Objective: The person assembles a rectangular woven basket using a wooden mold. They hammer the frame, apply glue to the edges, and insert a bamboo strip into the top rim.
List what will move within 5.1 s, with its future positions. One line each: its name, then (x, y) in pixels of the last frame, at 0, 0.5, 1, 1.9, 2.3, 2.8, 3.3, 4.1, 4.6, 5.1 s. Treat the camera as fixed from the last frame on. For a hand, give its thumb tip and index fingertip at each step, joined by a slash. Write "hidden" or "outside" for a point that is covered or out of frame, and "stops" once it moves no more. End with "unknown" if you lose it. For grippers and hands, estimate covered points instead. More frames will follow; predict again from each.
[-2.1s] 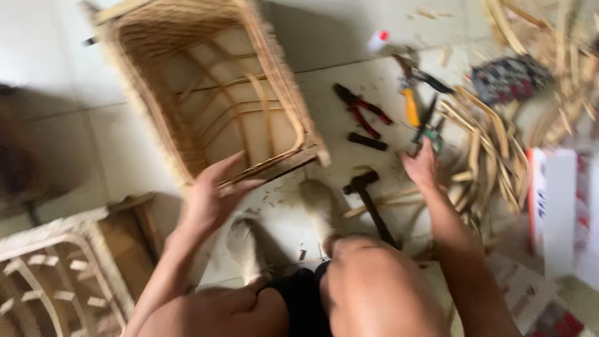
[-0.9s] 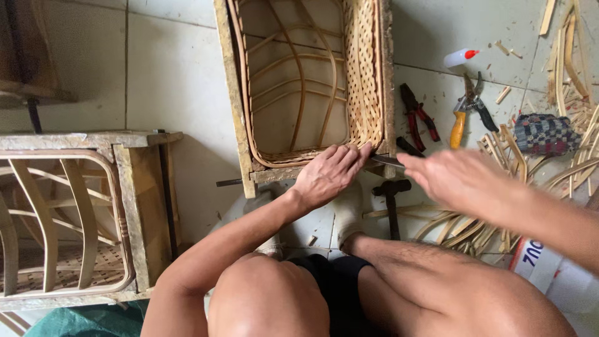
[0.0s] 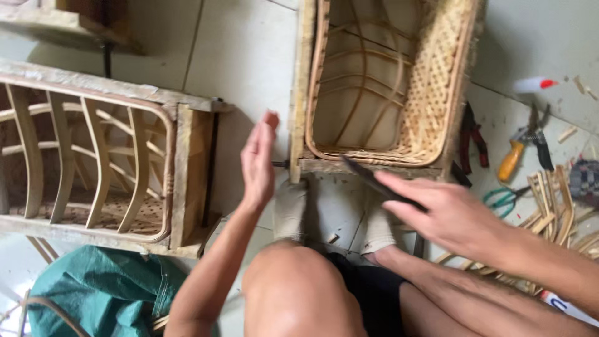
wooden mold holding an open woven basket: (386, 80) (365, 76) (367, 73) (369, 63) (373, 54) (389, 56) (391, 53) (384, 59) (388, 60) (371, 83)
black-bladed knife with wooden handle: (416, 206) (388, 208) (380, 191) (284, 22) outside outside outside outside outside outside
left hand: (271, 129)/(272, 109) (309, 141)/(284, 108) (314, 139)/(284, 100) (317, 133)/(280, 92) (333, 116)/(283, 75) (335, 58)/(301, 12) (316, 68)/(303, 10) (318, 65)/(305, 5) (318, 64)/(294, 12) (320, 63)/(294, 42)
right hand: (396, 209)/(381, 171) (347, 192)/(345, 171) (360, 192)/(342, 160) (289, 25)/(299, 20) outside outside outside outside outside outside

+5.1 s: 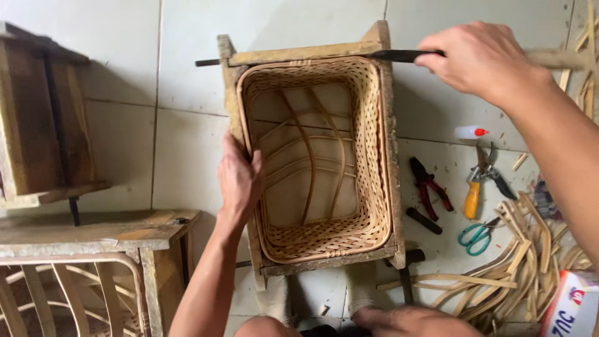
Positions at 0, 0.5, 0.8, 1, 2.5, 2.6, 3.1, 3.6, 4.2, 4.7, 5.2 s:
black-bladed knife with wooden handle: (473, 58) (420, 22) (442, 41) (441, 153) (448, 217) (448, 228) (428, 245) (440, 223) (408, 233) (449, 249) (418, 248)
left hand: (261, 151)/(234, 136) (278, 76)/(254, 30) (282, 74)/(242, 23) (277, 116)/(221, 84) (279, 162)/(222, 141) (292, 165)/(260, 143) (386, 194)/(371, 165) (387, 192)/(374, 162) (386, 191)/(377, 158) (361, 173)/(356, 138) (240, 145)/(212, 120)
right hand: (420, 60)/(423, 55) (412, 33)/(419, 35) (419, 46)/(422, 51) (425, 126)/(425, 135) (442, 193)/(446, 182) (444, 208)/(448, 196) (405, 216)/(408, 186) (405, 192)/(411, 190) (392, 205)/(389, 188) (445, 238)/(455, 214) (430, 234)/(452, 207)

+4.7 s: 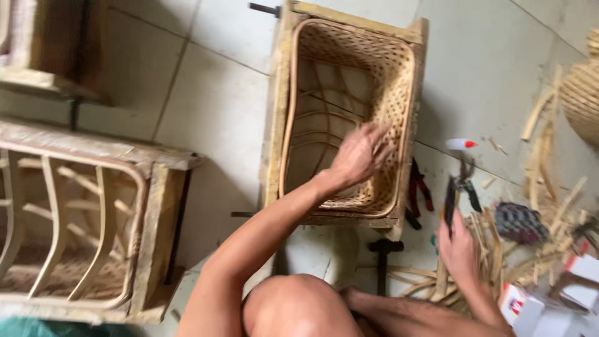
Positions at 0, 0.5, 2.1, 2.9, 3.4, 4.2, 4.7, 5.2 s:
black-bladed knife with wooden handle: (446, 234) (423, 255) stops
wooden mold with basket and bamboo braces: (80, 225) (80, 225) outside outside stops
left hand: (386, 143)/(389, 111) (276, 100)/(264, 63) (84, 306)/outside outside outside outside/(184, 325) (357, 304)/(368, 237) outside/(152, 331)
right hand: (441, 226)/(452, 206) (420, 231)/(441, 210) (319, 228)/(328, 195) unknown

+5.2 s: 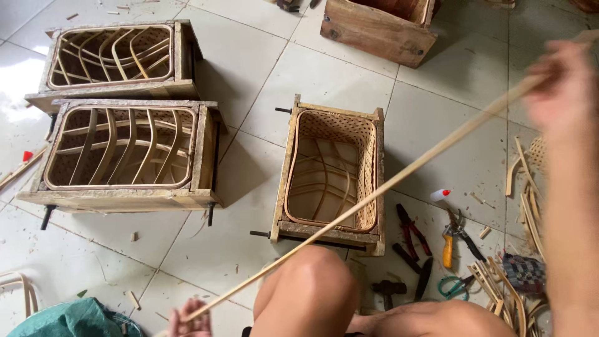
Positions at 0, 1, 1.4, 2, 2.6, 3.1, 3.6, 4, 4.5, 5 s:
long thin bamboo strip: (374, 195) outside outside (350, 199) (359, 158) (359, 161) (349, 202) (348, 218) (347, 210) (363, 189)
left hand: (168, 309)/(185, 304) (303, 137)/(318, 128) (278, 143)/(274, 107) (309, 133)/(303, 101) (316, 123)/(314, 101) (313, 123)/(311, 102) (348, 179)/(348, 186) (369, 240)/(366, 238) (370, 246)/(360, 249) (371, 238)/(372, 237)
right hand: (555, 42)/(539, 49) (550, 124)/(486, 143) (502, 175)/(515, 146) (411, 154)/(429, 137) (380, 127)/(385, 112) (368, 131)/(371, 114) (383, 146)/(388, 129) (380, 161)/(388, 144) (378, 164)/(384, 147) (379, 152)/(387, 135)

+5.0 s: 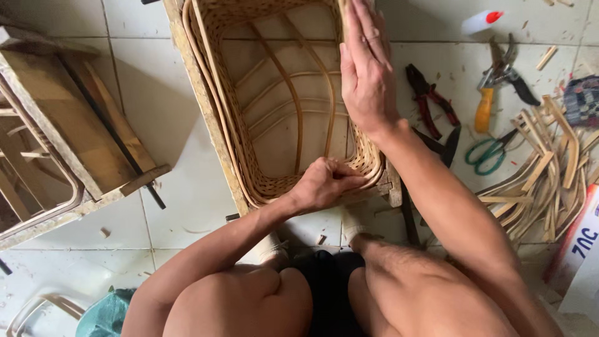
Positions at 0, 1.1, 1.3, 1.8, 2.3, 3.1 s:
long thin bamboo strip: (314, 189) (315, 195) (324, 203) (328, 192) (328, 194) (333, 203)
left hand: (358, 185)/(360, 179) (350, 179)/(354, 171) (292, 9)/outside (258, 13)/(271, 3) (276, 18)/(289, 3) (317, 7)/outside
right hand: (346, 47)/(351, 9) (355, 57)/(356, 22) (373, 72)/(361, 33) (343, 66)/(356, 9) (355, 65)/(383, 16) (343, 18)/outside

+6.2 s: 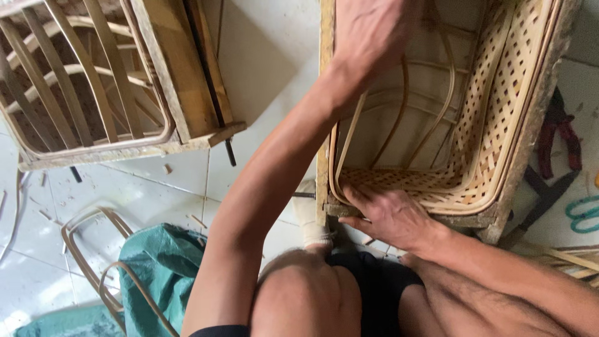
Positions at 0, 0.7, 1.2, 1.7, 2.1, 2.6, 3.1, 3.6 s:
long thin bamboo strip: (421, 206) (407, 217) (413, 214) (412, 210) (414, 209) (419, 205) (421, 200) (425, 197)
right hand: (342, 221)/(344, 184) (393, 59)/(391, 22) outside outside outside outside outside outside

